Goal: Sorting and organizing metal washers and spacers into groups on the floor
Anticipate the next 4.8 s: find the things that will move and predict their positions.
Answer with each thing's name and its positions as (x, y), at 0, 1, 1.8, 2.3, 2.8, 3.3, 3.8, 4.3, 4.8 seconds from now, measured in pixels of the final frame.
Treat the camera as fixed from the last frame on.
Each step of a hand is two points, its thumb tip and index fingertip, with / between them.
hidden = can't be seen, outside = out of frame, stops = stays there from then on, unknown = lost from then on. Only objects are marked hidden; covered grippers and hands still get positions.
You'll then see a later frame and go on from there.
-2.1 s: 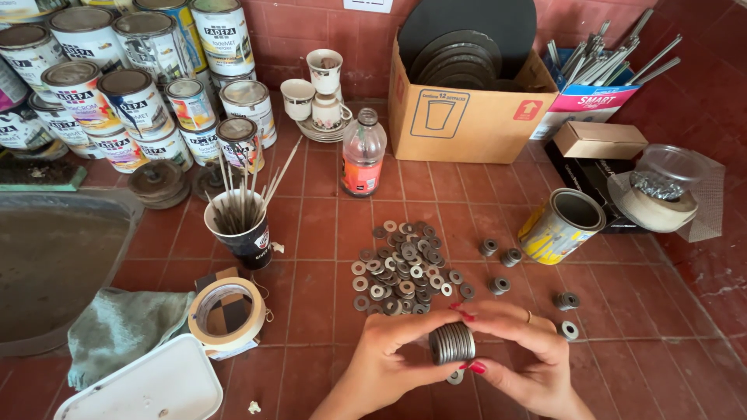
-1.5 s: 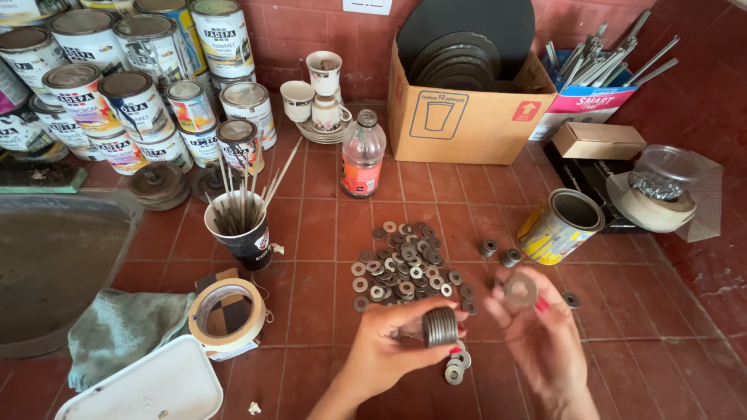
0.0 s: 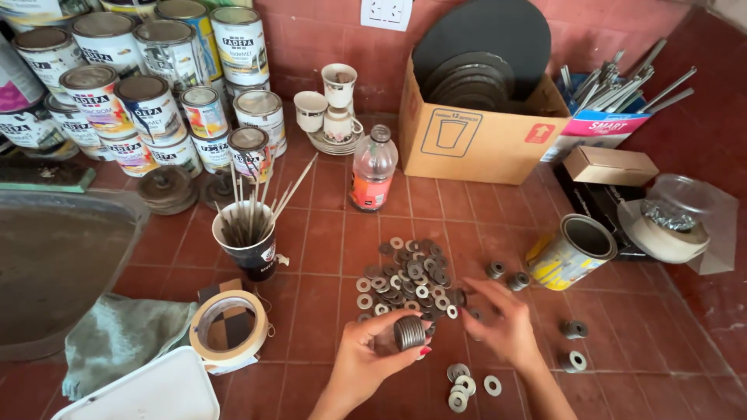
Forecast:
stack of steel washers: (410, 334) (438, 354) (517, 317) (539, 307) (535, 299) (541, 308) stops
left hand: (423, 352)/(420, 318) (440, 371)/(446, 342) (468, 397)/(485, 393) (453, 407)/(455, 388) (452, 406)/(450, 378) (451, 417)/(452, 389) outside/(453, 391) stops
right hand: (462, 313)/(464, 280) (443, 371)/(444, 338) (524, 341)/(499, 333) (529, 316)/(524, 306) (531, 308)/(524, 298) (563, 340)/(581, 325) (561, 343)/(566, 319) (564, 342)/(576, 341) (571, 341)/(574, 329)

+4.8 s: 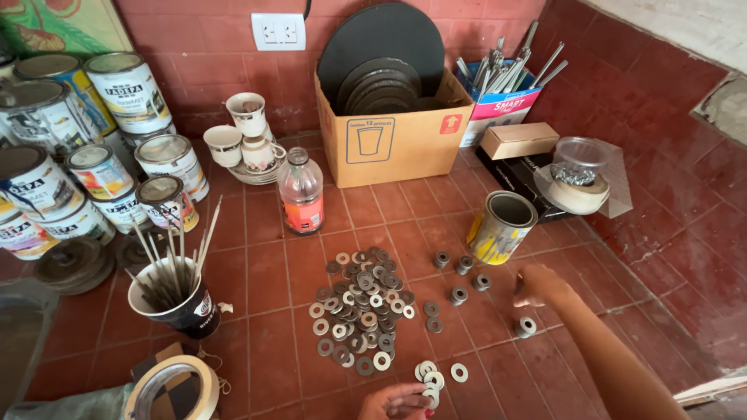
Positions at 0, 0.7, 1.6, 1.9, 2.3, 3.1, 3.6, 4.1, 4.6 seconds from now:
stack of mixed dark washers: hidden (424, 330) (426, 346) (429, 357) (426, 373) (406, 367) stops
left hand: (428, 415)/(427, 386) (380, 302)/(440, 297) (430, 361)/(434, 329) (437, 375)/(435, 337) (458, 390)/(466, 361) (423, 377)/(418, 336) (440, 379)/(429, 353) (421, 372)/(413, 336) (420, 376)/(425, 336)
right hand: (518, 304)/(519, 293) (435, 346)/(416, 330) (427, 362)/(429, 300) (432, 379)/(437, 310) (432, 397)/(433, 328) (424, 381)/(409, 342) (470, 367)/(478, 326) (417, 379)/(394, 335) (416, 382)/(398, 345)

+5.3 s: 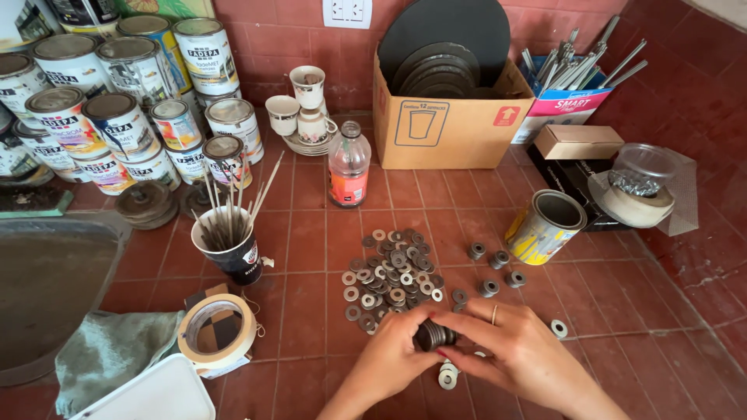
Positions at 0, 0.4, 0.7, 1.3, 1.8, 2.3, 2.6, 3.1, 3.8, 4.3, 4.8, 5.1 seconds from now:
stack of mixed dark washers: (434, 335) (433, 332) (422, 330) (387, 324) (392, 325) (398, 320) (410, 325) (409, 322) (394, 318) (396, 317) (408, 322) (408, 325)
silver washer: hidden (469, 334) (525, 306) hidden hidden hidden hidden (506, 364) stops
dark grey washer: (460, 310) (460, 310) (460, 310) (460, 310) (460, 310) (450, 295) (426, 309) hidden hidden hidden hidden hidden
left hand: (442, 351)/(449, 320) (455, 349)/(452, 324) (442, 347)/(445, 326) (408, 336)/(407, 316) (414, 339)/(413, 319) (428, 330)/(417, 309) (432, 334)/(427, 309) (421, 332)/(432, 311) (418, 325)/(413, 307) (417, 325)/(414, 307) (429, 333)/(423, 306) (431, 339)/(428, 313)
right hand: (442, 351)/(431, 317) (471, 348)/(472, 313) (541, 309)/(517, 291) (500, 375)/(497, 356) (453, 320)/(471, 309) (454, 311)/(461, 294) (427, 331)/(443, 317) (413, 330)/(419, 314) (460, 303)/(456, 296) (451, 296)/(449, 284) (439, 326)/(424, 301) (429, 338)/(422, 302)

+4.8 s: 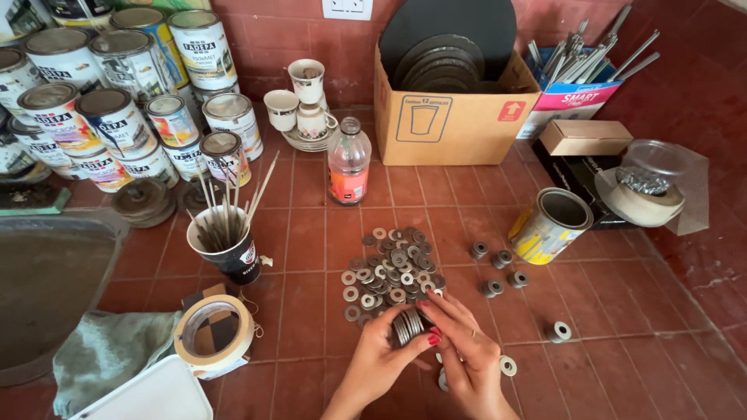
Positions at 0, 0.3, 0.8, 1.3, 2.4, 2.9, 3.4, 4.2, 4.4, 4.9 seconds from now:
stack of mixed dark washers: (410, 327) (410, 330) (409, 330) (417, 329) (431, 311) (520, 291) (517, 302) stops
left hand: (432, 338)/(426, 309) (433, 345)/(430, 317) (425, 335)/(436, 313) (403, 321)/(433, 308) (418, 303)/(419, 291) (372, 346)/(370, 328) (338, 365)/(337, 350) (343, 372)/(340, 356) (340, 371)/(338, 356) (320, 372)/(318, 357)
right hand: (442, 332)/(426, 306) (431, 344)/(424, 307) (424, 354)/(400, 320) (403, 352)/(386, 332) (432, 321)/(408, 315) (523, 306)/(509, 293) (515, 319)/(512, 293) (513, 306)/(516, 286) (497, 303)/(487, 277) (490, 295)/(479, 284)

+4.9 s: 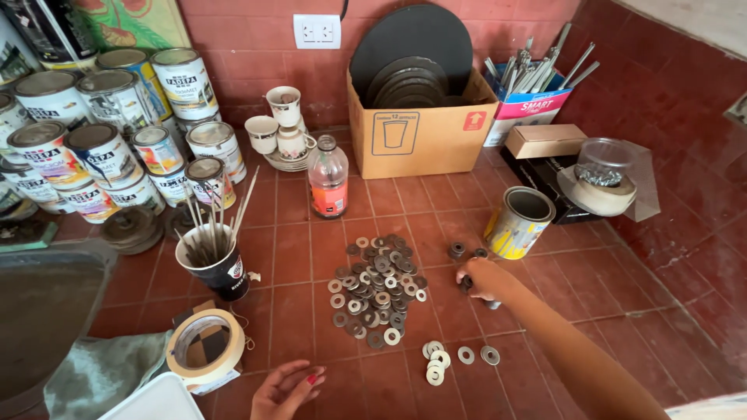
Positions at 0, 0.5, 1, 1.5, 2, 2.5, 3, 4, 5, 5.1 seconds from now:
stack of washers with shiny top: (534, 318) (534, 318) (532, 317) (524, 316) (518, 319) (409, 350) (376, 323) (403, 310) (382, 311) (382, 310)
left hand: (311, 378)/(309, 364) (323, 373)/(320, 361) (341, 376)/(340, 361) (337, 391)/(335, 377) (374, 363)/(395, 356) (369, 315)/(415, 328) (359, 305)/(405, 303) (430, 330)/(426, 320) (416, 330)/(415, 307) (417, 330)/(415, 308)
right hand: (471, 292)/(460, 283) (491, 282)/(483, 254) (526, 341)/(520, 314) (524, 339)/(527, 322) (523, 339)/(517, 319) (420, 368)/(412, 345) (385, 336)/(377, 331) (419, 331)/(405, 292) (442, 372)/(428, 342) (435, 354)/(444, 343)

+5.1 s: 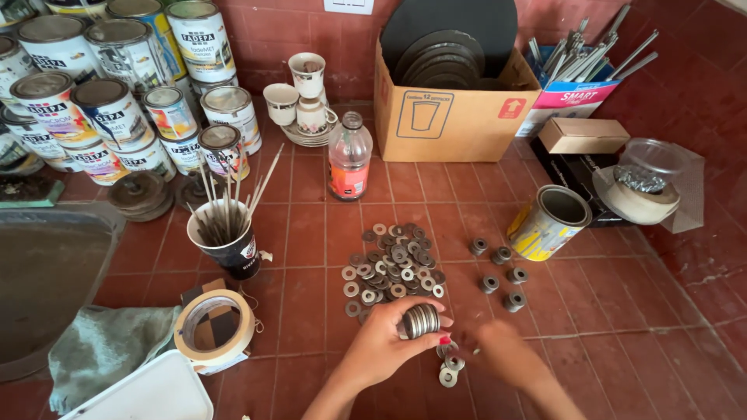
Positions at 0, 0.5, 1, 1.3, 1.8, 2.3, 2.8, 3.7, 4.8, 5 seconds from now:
grey steel washer: hidden hidden (473, 310) (466, 352) hidden hidden hidden hidden hidden hidden
shiny steel washer: hidden hidden hidden hidden hidden hidden hidden hidden (430, 326) (471, 301)
left hand: (444, 337)/(444, 313) (436, 336)/(438, 312) (446, 338)/(442, 311) (441, 336)/(437, 309) (443, 334)/(443, 304) (429, 338)/(438, 298) (441, 343)/(447, 311) (438, 335)/(438, 310) (438, 346)/(440, 324) (439, 338)/(437, 308)
right hand: (451, 354)/(461, 344) (436, 334)/(424, 302) (471, 328)/(479, 297) (462, 366)/(463, 348) (453, 337)/(452, 300) (427, 338)/(419, 309) (423, 343)/(424, 316) (448, 351)/(445, 331) (424, 349)/(426, 315) (469, 318)/(472, 291)

